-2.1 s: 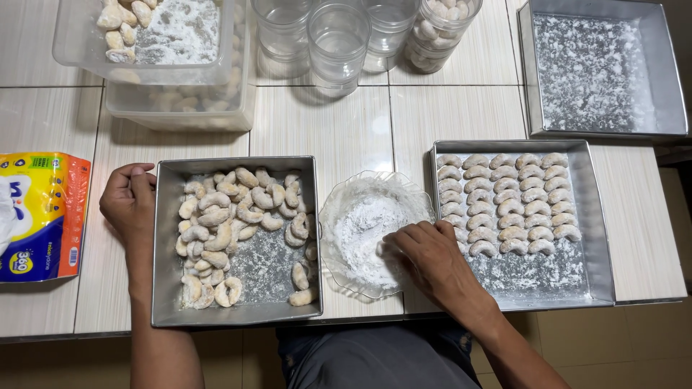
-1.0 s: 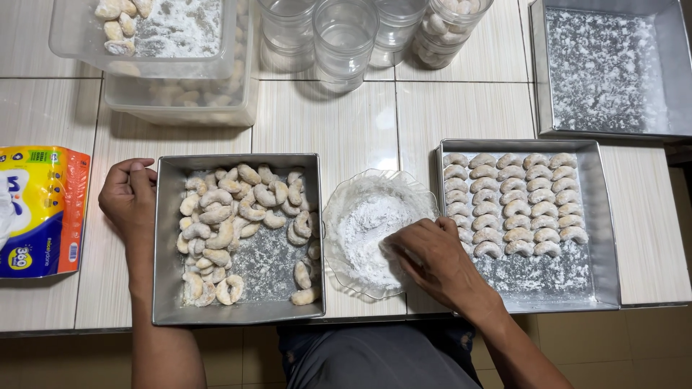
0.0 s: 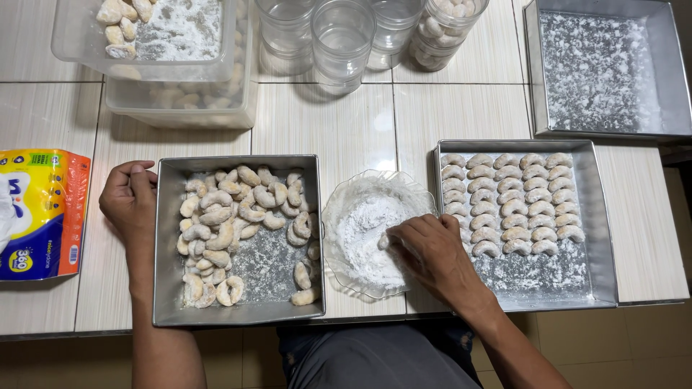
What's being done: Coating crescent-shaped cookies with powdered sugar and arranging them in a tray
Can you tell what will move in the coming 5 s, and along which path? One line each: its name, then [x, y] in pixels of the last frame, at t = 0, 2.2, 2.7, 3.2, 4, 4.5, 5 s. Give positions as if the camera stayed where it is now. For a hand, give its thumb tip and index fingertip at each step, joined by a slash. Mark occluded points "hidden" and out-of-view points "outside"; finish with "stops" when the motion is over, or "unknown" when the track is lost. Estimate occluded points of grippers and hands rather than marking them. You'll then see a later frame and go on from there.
crescent-shaped cookie: [385, 241] [576, 247] [570, 246] stops
right hand: [391, 250]/[391, 238] [584, 260]/[586, 244] [576, 256]/[577, 244] [570, 247]/[571, 233] [313, 270]/[307, 263] [228, 286]/[229, 287] [234, 294]/[237, 292]

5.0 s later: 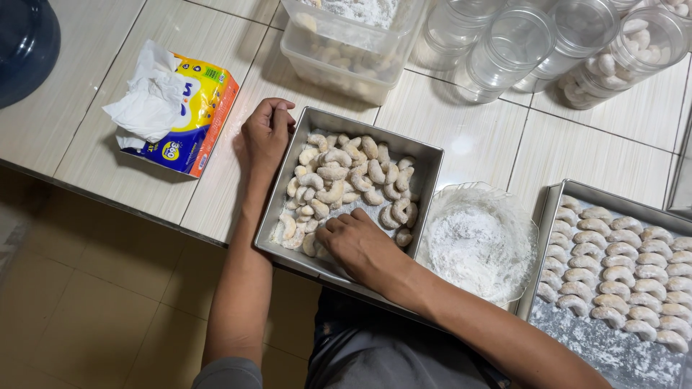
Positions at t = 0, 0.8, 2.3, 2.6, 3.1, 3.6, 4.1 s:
crescent-shaped cookie: [310, 244] [494, 249] [460, 269] [464, 274] [467, 269] [463, 264] [466, 272]
right hand: [331, 248]/[333, 247] [488, 257]/[489, 248] [464, 273]/[472, 268] [472, 277]/[475, 266] [475, 278]/[478, 267] [471, 282]/[475, 264] [476, 280]/[479, 267]

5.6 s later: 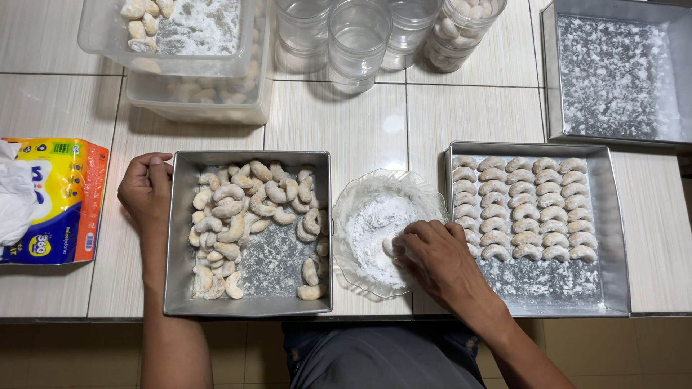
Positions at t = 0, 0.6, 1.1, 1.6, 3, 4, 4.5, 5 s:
crescent-shaped cookie: [389, 247] [389, 243] [388, 255] [390, 252] [396, 243] [399, 249] [401, 249] [407, 250]
right hand: [403, 258]/[400, 249] [398, 257]/[390, 236] [393, 266]/[388, 257] [400, 263]/[392, 250] [399, 253]/[401, 243] [397, 255]/[402, 250] [397, 253]/[399, 237] [400, 253]/[406, 241]

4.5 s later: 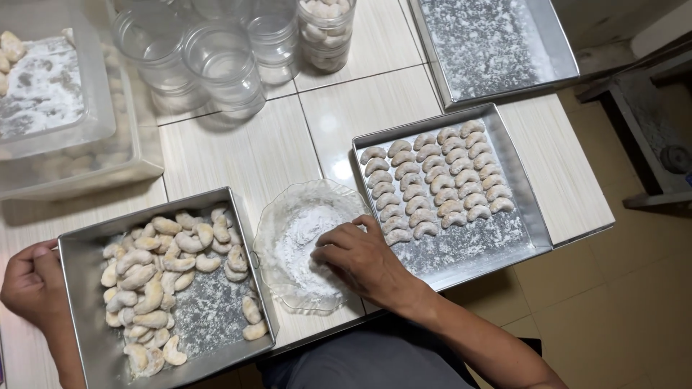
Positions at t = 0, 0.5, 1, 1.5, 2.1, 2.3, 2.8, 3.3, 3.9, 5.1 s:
crescent-shaped cookie: [320, 263] [322, 263] [399, 246] stops
left hand: [40, 251]/[53, 242] [39, 252]/[52, 244] [40, 253]/[52, 244] [40, 254]/[53, 246] [40, 254]/[54, 246] [40, 254]/[55, 246] [41, 254]/[56, 246] [42, 254]/[56, 246] [42, 252]/[56, 245] [28, 260]/[45, 249]
right hand: [318, 267]/[313, 252] [317, 268]/[318, 255] [401, 257]/[402, 243] [403, 261]/[403, 248] [399, 189]/[385, 170] [403, 172]/[376, 155] [407, 187]/[378, 172] [408, 203]/[382, 190] [407, 219]/[387, 201] [304, 276]/[290, 269]

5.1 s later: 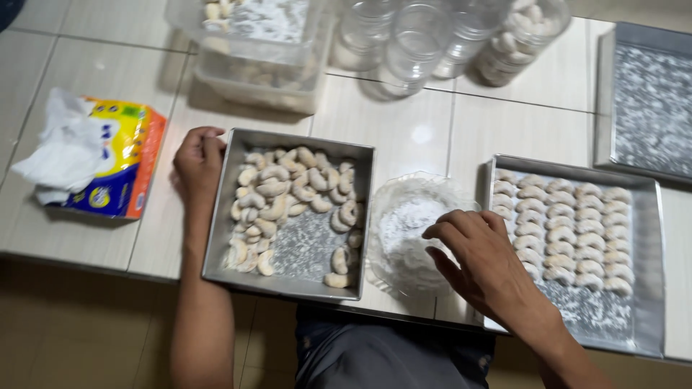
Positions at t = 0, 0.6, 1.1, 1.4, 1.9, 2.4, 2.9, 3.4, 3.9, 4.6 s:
crescent-shaped cookie: [321, 203] [318, 201] [319, 204] [315, 218] [329, 218] [448, 237] [441, 235] [439, 247] [423, 254] [420, 251]
right hand: [433, 251]/[424, 239] [327, 212]/[324, 211] [331, 210]/[326, 209] [331, 226]/[324, 225] [322, 226]/[312, 215] [456, 247]/[448, 228] [451, 240]/[444, 229] [461, 253]/[445, 249] [430, 258]/[431, 258] [420, 267]/[421, 253]

